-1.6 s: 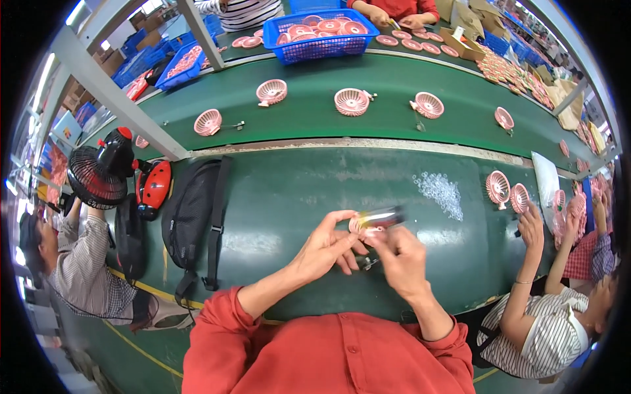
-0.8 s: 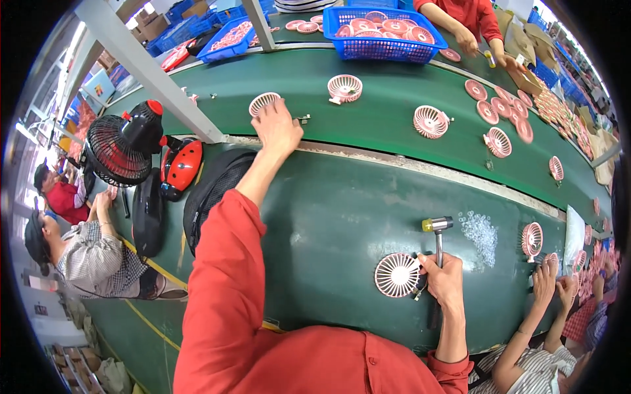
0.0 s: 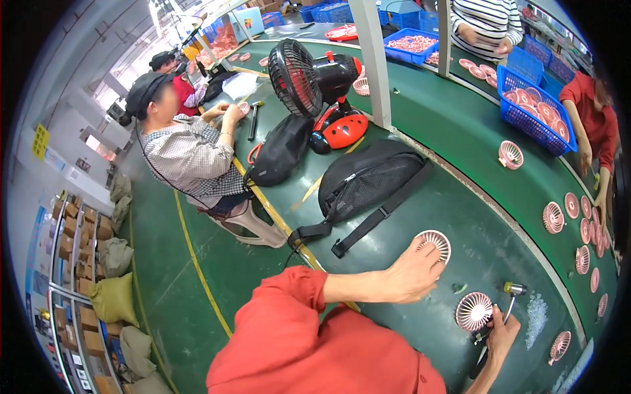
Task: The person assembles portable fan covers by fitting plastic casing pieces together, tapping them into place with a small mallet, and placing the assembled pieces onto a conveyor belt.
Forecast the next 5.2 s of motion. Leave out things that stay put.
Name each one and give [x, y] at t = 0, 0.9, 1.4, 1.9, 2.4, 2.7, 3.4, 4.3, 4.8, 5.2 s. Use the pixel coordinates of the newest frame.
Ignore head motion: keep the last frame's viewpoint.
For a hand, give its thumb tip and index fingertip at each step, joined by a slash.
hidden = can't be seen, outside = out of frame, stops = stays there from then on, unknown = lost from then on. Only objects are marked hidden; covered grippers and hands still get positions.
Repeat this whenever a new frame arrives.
small mallet with yellow and black head: [505, 317] [481, 335] [525, 338] [532, 331] [521, 340] [500, 337] [493, 333] [489, 340] [507, 349] [500, 346]
pink round fan cover with wired circuit board: [474, 311] [485, 309] [480, 309] [462, 309] [472, 312] [488, 324] [484, 326] [485, 321] [513, 214] [523, 171]
pink round fan cover with wired circuit board: [363, 86] [363, 86] [363, 86] [363, 86] [363, 86] [363, 86] [363, 86] [363, 86] [363, 86] [440, 120]
left hand: [436, 283]/[445, 264] [445, 320]/[463, 312] [435, 320]/[451, 313] [450, 325]/[461, 311] [452, 328]/[472, 290] [452, 337]/[482, 301] [452, 340]/[479, 302] [458, 334]/[475, 295] [494, 229]/[501, 206] [430, 141]/[431, 126]
right hand: [497, 307]/[493, 317] [483, 341]/[487, 334] [522, 333]/[523, 335] [530, 331]/[532, 334] [514, 331]/[518, 327] [496, 329]/[489, 327] [485, 327]/[479, 318] [479, 330]/[475, 327] [504, 334]/[507, 328] [494, 336]/[491, 330]

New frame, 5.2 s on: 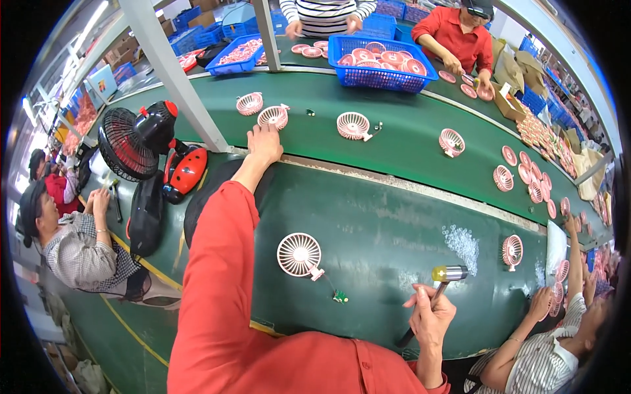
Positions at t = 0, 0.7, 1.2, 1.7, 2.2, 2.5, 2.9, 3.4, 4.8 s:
small mallet with yellow and black head: [437, 295] [413, 283] [430, 276] [420, 261] [416, 277] [402, 296] [411, 296] [410, 299] [430, 286]
pink round fan cover with wired circuit board: [273, 118] [392, 265] [406, 288] [399, 284] [390, 268] [387, 266] [394, 269] [394, 285] [386, 287]
left hand: [274, 142]/[271, 127] [382, 244]/[387, 248] [367, 274]/[364, 264] [384, 287]/[390, 294] [382, 282]/[392, 283] [376, 279]/[386, 278] [384, 282]/[389, 279] [388, 294]/[387, 285] [375, 305]/[386, 291]
right hand: [423, 291]/[416, 286] [391, 286]/[401, 264] [423, 271]/[412, 280] [411, 250]/[405, 270] [404, 271]/[397, 279] [383, 308]/[386, 293] [397, 307]/[400, 296] [400, 311]/[399, 304] [425, 290]/[429, 280]

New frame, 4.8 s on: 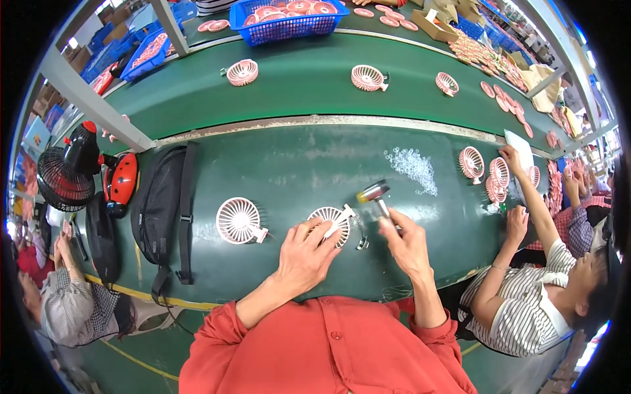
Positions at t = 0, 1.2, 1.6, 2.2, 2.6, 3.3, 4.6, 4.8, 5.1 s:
small mallet with yellow and black head: [387, 217] [416, 201] [380, 222] [379, 226] [375, 229] [369, 235] [396, 226] [359, 226] [342, 241]
pink round fan cover with wired circuit board: [238, 221] [238, 221] [238, 221] [238, 221] [238, 221] [238, 221] [241, 220] [282, 250] [320, 255]
pink round fan cover with wired circuit board: [328, 228] [328, 231] [340, 243] [337, 243] [334, 241] [329, 231] [243, 89] stops
left hand: [335, 251]/[340, 234] [337, 250]/[328, 209] [341, 266]/[340, 221] [339, 264]/[334, 217] [339, 259]/[329, 213] [336, 248]/[324, 208] [268, 199]/[246, 176] [311, 249]/[291, 208] [350, 276]/[336, 230]
right hand: [384, 222]/[386, 210] [404, 199]/[403, 198] [369, 215]/[360, 220] [367, 222]/[354, 225] [358, 233]/[357, 228] [358, 234]/[362, 246] [376, 222]/[373, 220] [343, 230]/[338, 231] [326, 247]/[326, 248]

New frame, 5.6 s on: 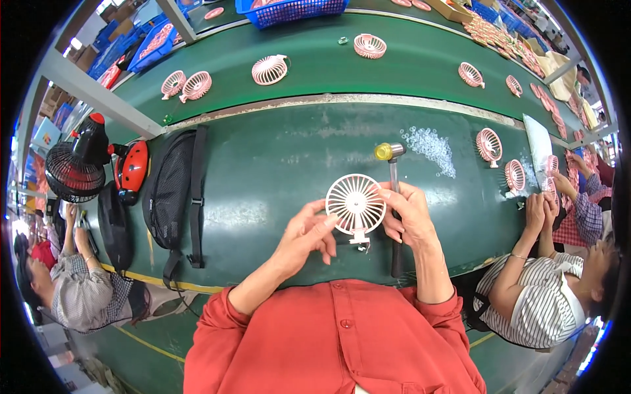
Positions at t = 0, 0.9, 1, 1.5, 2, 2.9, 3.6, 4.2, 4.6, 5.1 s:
small mallet with yellow and black head: [394, 192] [370, 229] [367, 230] [369, 235] [353, 254] [357, 231] [350, 219] [379, 189] [375, 186] [390, 192]
pink round fan cover with wired circuit board: [355, 204] [336, 182] [336, 180] [336, 181] [359, 199] [336, 180] [352, 184] [340, 208] [336, 210] [330, 207]
pink round fan cover with wired circuit board: [196, 86] [196, 86] [196, 86] [196, 86] [196, 86] [196, 86] [196, 86] [278, 60] [271, 142] [258, 175]
left hand: [330, 218]/[332, 205] [329, 209]/[335, 198] [336, 216]/[337, 196] [340, 221]/[319, 188] [339, 233]/[310, 186] [334, 214]/[310, 181] [337, 207]/[336, 188] [282, 91]/[286, 83] [286, 175]/[290, 164] [335, 234]/[345, 215]
right hand: [381, 189]/[371, 193] [355, 236]/[352, 233] [357, 235]/[353, 228] [362, 230]/[360, 207] [351, 246]/[344, 225] [357, 233]/[360, 225] [350, 220]/[351, 209] [363, 188]/[365, 199] [359, 191]/[368, 201] [388, 195]/[391, 190]

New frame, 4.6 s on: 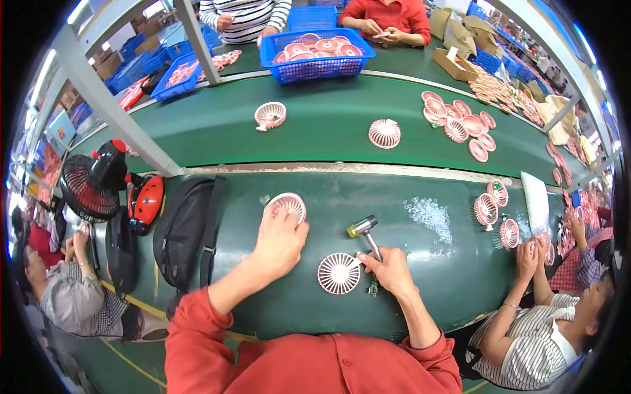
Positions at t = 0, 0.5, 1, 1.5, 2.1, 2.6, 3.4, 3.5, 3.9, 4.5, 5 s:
small mallet with yellow and black head: [376, 251] [389, 259] [421, 252] [441, 239] [392, 273] [389, 277] [394, 266] [397, 262] [380, 271] [388, 259] [395, 245]
pink round fan cover with wired circuit board: [339, 273] [328, 279] [333, 289] [332, 292] [350, 301] [350, 304] [348, 291] [335, 257] [277, 144] stops
pink round fan cover with wired circuit board: [287, 210] [269, 235] [269, 235] [269, 235] [269, 235] [269, 235] [269, 235] [269, 235] [279, 238] [361, 273] [365, 259]
left hand: [296, 237]/[300, 227] [336, 294]/[347, 278] [334, 303]/[343, 292] [334, 298]/[335, 281] [350, 305]/[348, 269] [354, 307]/[353, 268] [346, 284]/[338, 253] [334, 253]/[330, 228] [303, 232]/[288, 216] [329, 265]/[322, 245] [349, 281]/[359, 285]
right hand: [361, 256]/[368, 264] [388, 261]/[391, 256] [415, 255]/[417, 257] [437, 240]/[441, 240] [382, 269]/[374, 273] [378, 271]/[366, 277] [375, 266]/[374, 263] [380, 260]/[380, 258] [368, 269]/[363, 269] [376, 257]/[370, 260] [381, 239]/[376, 240]

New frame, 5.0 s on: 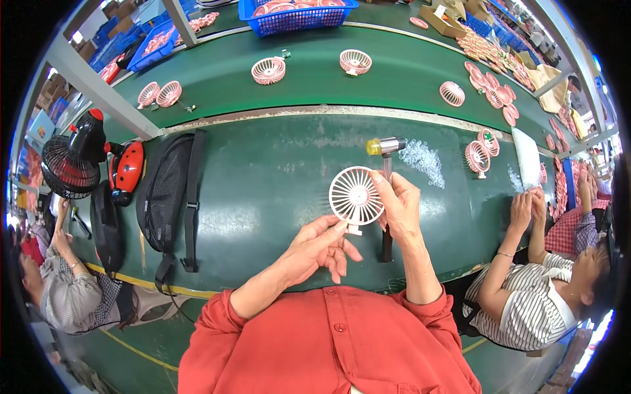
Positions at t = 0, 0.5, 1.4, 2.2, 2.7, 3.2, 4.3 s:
small mallet with yellow and black head: [387, 182] [371, 180] [347, 241] [357, 231] [371, 213] [371, 200] [427, 188]
pink round fan cover with wired circuit board: [357, 196] [343, 194] [324, 199] [330, 200] [337, 214] [331, 219] [326, 227]
left hand: [342, 221]/[352, 227] [339, 210]/[353, 217] [327, 224]/[323, 209] [332, 219]/[339, 221] [324, 226]/[332, 228] [339, 241]/[345, 223] [338, 247]/[324, 211]
right hand: [373, 176]/[367, 179] [357, 180]/[357, 183] [350, 245]/[350, 237] [350, 239]/[353, 230] [353, 225]/[355, 222] [363, 203]/[373, 205] [418, 189]/[423, 193]

